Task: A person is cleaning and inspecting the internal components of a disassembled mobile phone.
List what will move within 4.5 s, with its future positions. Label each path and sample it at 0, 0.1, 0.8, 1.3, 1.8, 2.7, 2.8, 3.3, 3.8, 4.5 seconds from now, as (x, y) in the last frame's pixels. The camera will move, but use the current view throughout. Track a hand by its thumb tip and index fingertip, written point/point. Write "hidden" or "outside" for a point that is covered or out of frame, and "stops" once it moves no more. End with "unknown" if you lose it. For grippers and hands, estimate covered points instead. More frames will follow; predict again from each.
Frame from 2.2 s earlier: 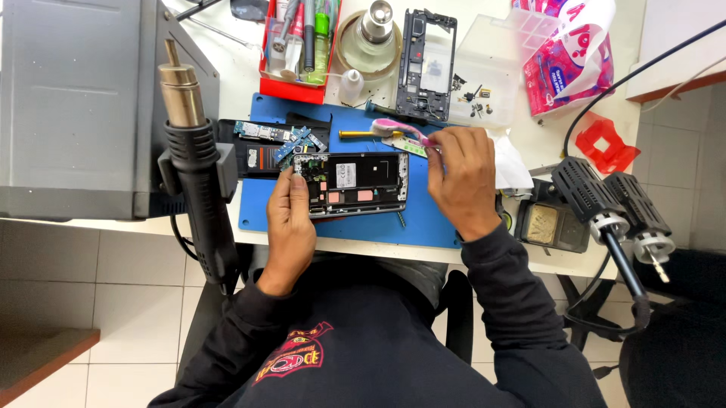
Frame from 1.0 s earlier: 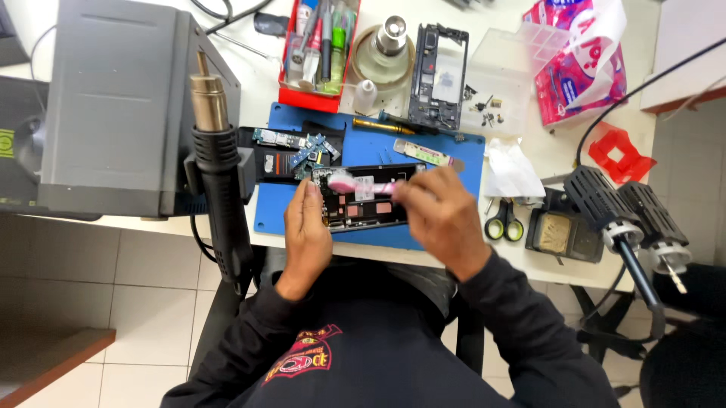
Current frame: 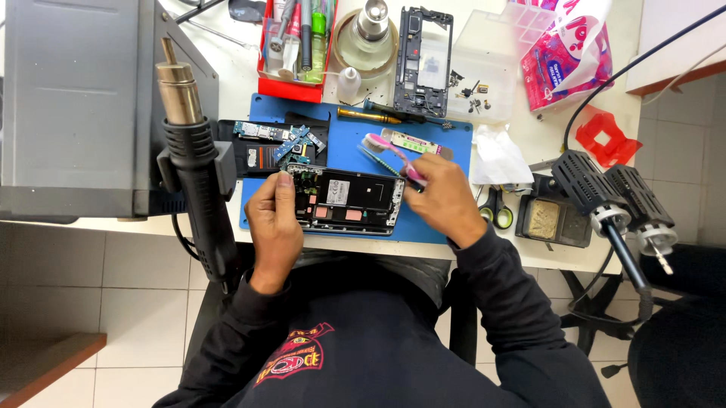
opened black phone chassis: (344, 201) (348, 199) (379, 191) (373, 191) (372, 192) (370, 193) (367, 192) (373, 198) (366, 202) (369, 193)
pink and white toothbrush: (397, 155) (417, 151) (402, 172) (377, 182) (375, 165) (372, 165) (355, 196) (361, 169) (406, 149) (394, 180)
blue-green tweezers: (382, 161) (403, 152) (413, 145) (413, 145) (413, 145) (413, 145) (413, 145) (413, 145) (413, 145) (404, 140)
left hand: (280, 177)/(295, 204) (288, 171)/(304, 199) (339, 152)/(360, 155) (332, 159)/(350, 154) (318, 148)/(353, 154) (309, 148)/(351, 154) (308, 149)/(349, 155) (301, 146)/(356, 156) (324, 166)/(343, 161) (333, 170)/(348, 161)
right hand: (400, 182)/(411, 183) (417, 165)/(426, 167) (419, 179)/(413, 172) (408, 179)/(397, 175) (406, 162)/(400, 156) (401, 163)/(397, 161) (384, 185)/(378, 187) (398, 158)/(392, 159) (425, 158)/(421, 156) (409, 145)/(415, 135)

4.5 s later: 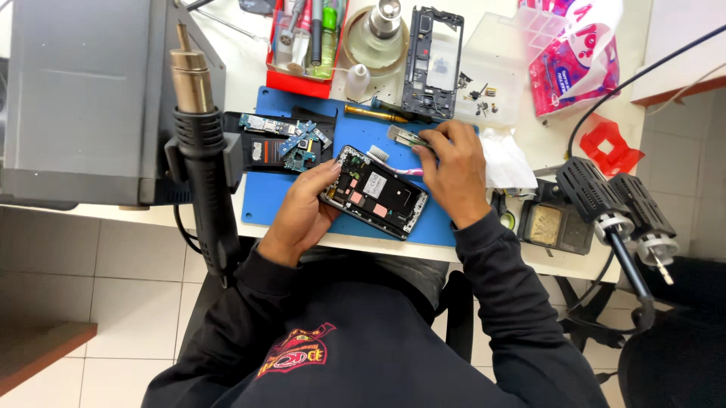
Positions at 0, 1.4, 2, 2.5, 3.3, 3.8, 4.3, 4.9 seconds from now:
blue-green tweezers: (415, 141) (367, 196) (365, 196) (376, 198) (363, 205) (358, 205) (356, 208) (358, 193)
right hand: (415, 146)/(422, 136) (356, 191)/(352, 179) (361, 189)/(356, 180) (362, 191)/(360, 181) (358, 197)/(358, 185) (353, 198)/(354, 185) (355, 198)/(354, 192) (364, 185)/(363, 176)

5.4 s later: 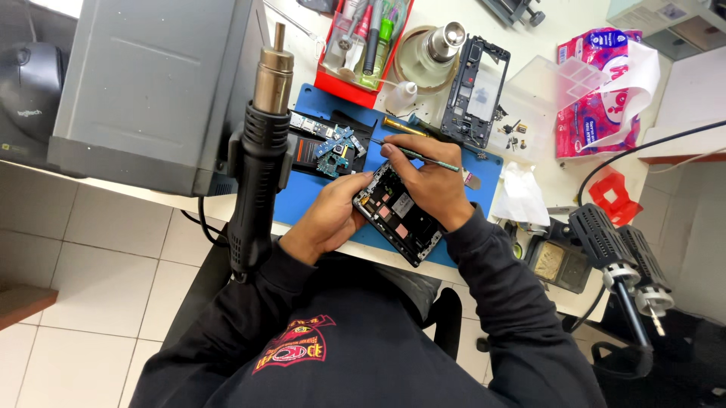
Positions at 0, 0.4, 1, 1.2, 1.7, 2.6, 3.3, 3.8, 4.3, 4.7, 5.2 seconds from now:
blue-green tweezers: (417, 156) (415, 150) (452, 214) (445, 221) (439, 220) (429, 218) (429, 224) (432, 223) (445, 220) (441, 167) (417, 151)
right hand: (385, 144)/(383, 141) (390, 140)/(389, 133) (418, 207)/(415, 194) (410, 209)/(408, 199) (401, 209)/(399, 200) (395, 208)/(396, 194) (393, 210)/(395, 200) (398, 209)/(397, 200) (416, 205)/(415, 193) (408, 157)/(407, 150) (389, 143)/(384, 136)

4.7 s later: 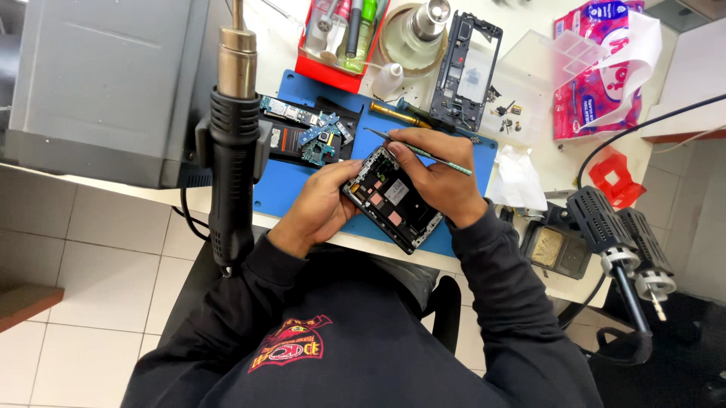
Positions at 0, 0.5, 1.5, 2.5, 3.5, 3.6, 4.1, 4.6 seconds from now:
opened black phone chassis: (396, 198) (395, 201) (379, 202) (373, 199) (391, 197) (393, 198) (396, 197) (384, 198)
pink and white toothbrush: hidden hidden (428, 179) (459, 174) (466, 139) (407, 184) (417, 178) (428, 200)
blue-green tweezers: (420, 152) (391, 135) hidden (482, 170) stops
left hand: (360, 167)/(374, 166) (360, 168)/(371, 167) (347, 146)/(371, 153) (374, 173)/(370, 156) (392, 177)/(398, 176) (398, 171)/(404, 163) (401, 168)/(405, 174) (393, 159)/(398, 137)
right hand: (392, 143)/(390, 137) (371, 130)/(366, 122) (446, 169)/(451, 163) (472, 178)/(465, 172) (487, 153)/(483, 148) (436, 181)/(429, 181) (440, 176)/(439, 176) (457, 190)/(444, 191)

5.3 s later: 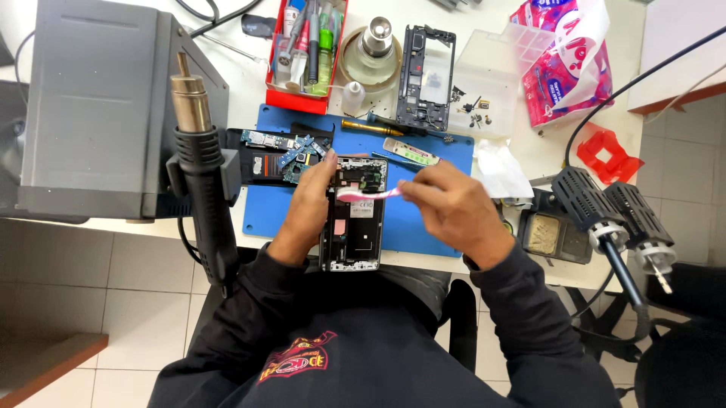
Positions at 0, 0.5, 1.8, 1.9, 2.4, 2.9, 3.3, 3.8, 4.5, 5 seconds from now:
opened black phone chassis: (355, 214) (352, 207) (351, 161) (353, 168) (369, 196) (355, 193) stops
pink and white toothbrush: (377, 195) (385, 178) (435, 171) (415, 174) (435, 142) (395, 212) (379, 225) (378, 223) (414, 191) (416, 186)
left hand: (333, 151)/(334, 158) (315, 151)/(324, 156) (286, 150)/(305, 114) (288, 158)/(301, 121) (356, 200)/(341, 155) (339, 196)/(329, 172) (329, 200)/(320, 179) stops
right hand: (410, 190)/(400, 191) (420, 175)/(417, 177) (415, 196)/(428, 161) (399, 195)/(408, 162) (414, 163)/(418, 150) (414, 216)/(412, 212) (402, 226)/(395, 223) (407, 217)/(394, 218) (439, 196)/(430, 196) (435, 195)/(431, 195)

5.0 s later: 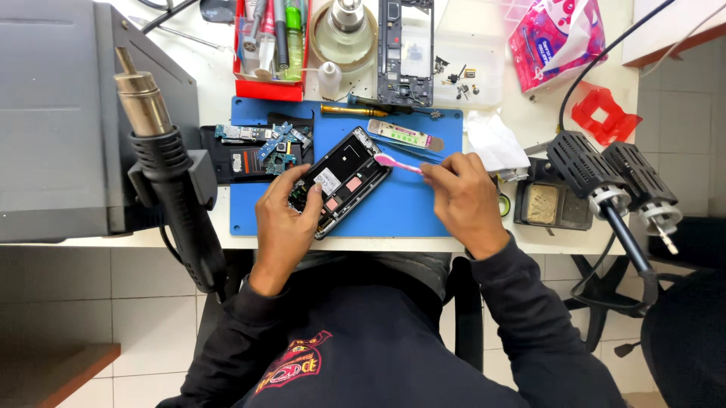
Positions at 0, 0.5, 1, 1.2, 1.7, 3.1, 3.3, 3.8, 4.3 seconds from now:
opened black phone chassis: (339, 181) (340, 183) (337, 184) (340, 184) (339, 184) (343, 181) (344, 178) (342, 175) (359, 195)
pink and white toothbrush: (407, 167) (381, 126) (370, 170) (399, 151) (401, 164) (363, 164) (334, 190) (329, 203) (363, 174)
left hand: (316, 187)/(310, 167) (319, 190)/(313, 169) (315, 188)/(309, 169) (316, 189)/(310, 171) (316, 188)/(309, 170) (298, 209)/(309, 171) (300, 214)/(302, 168) (297, 208)/(303, 163) (304, 194)/(306, 165)
right hand: (428, 174)/(423, 174) (403, 142)/(399, 137) (396, 185)/(384, 181) (413, 175)/(411, 166) (414, 186)/(414, 177) (383, 182)/(381, 175) (360, 200)/(357, 197) (356, 205)/(349, 203) (386, 177)/(382, 172)

